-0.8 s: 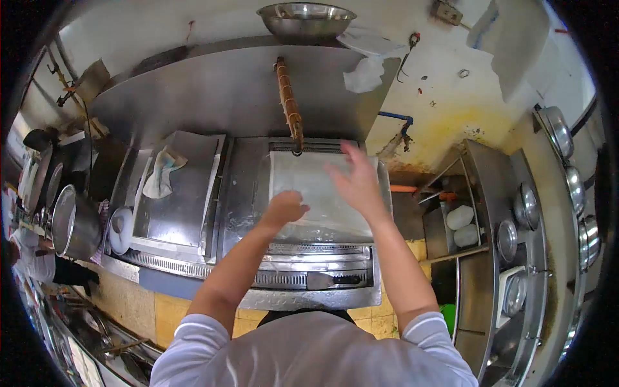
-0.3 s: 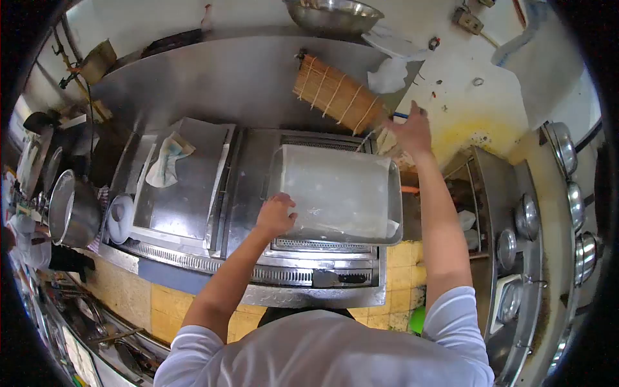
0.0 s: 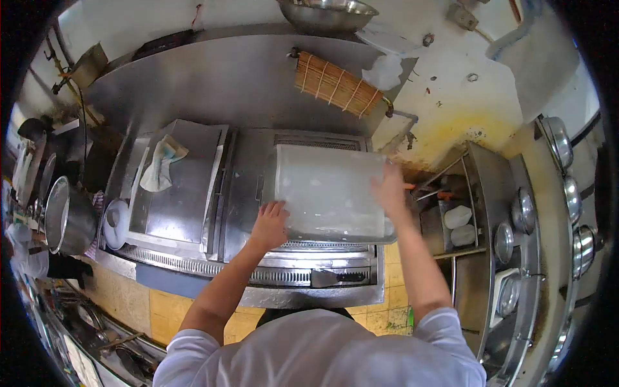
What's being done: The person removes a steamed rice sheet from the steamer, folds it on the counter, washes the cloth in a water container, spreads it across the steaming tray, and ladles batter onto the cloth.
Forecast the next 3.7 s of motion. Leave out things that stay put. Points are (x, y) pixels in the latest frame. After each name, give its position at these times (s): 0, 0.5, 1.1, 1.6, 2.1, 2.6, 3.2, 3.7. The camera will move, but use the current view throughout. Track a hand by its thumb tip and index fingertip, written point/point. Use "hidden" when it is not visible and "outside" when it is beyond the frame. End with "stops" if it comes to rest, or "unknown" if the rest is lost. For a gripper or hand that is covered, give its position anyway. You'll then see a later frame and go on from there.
left hand: (283, 228)/(287, 215) (291, 276)/(286, 264) (243, 356)/(234, 353) outside outside outside outside outside
right hand: (372, 178)/(382, 163) (324, 272)/(327, 259) (259, 337)/(249, 327) (191, 380)/(178, 372) outside outside outside outside

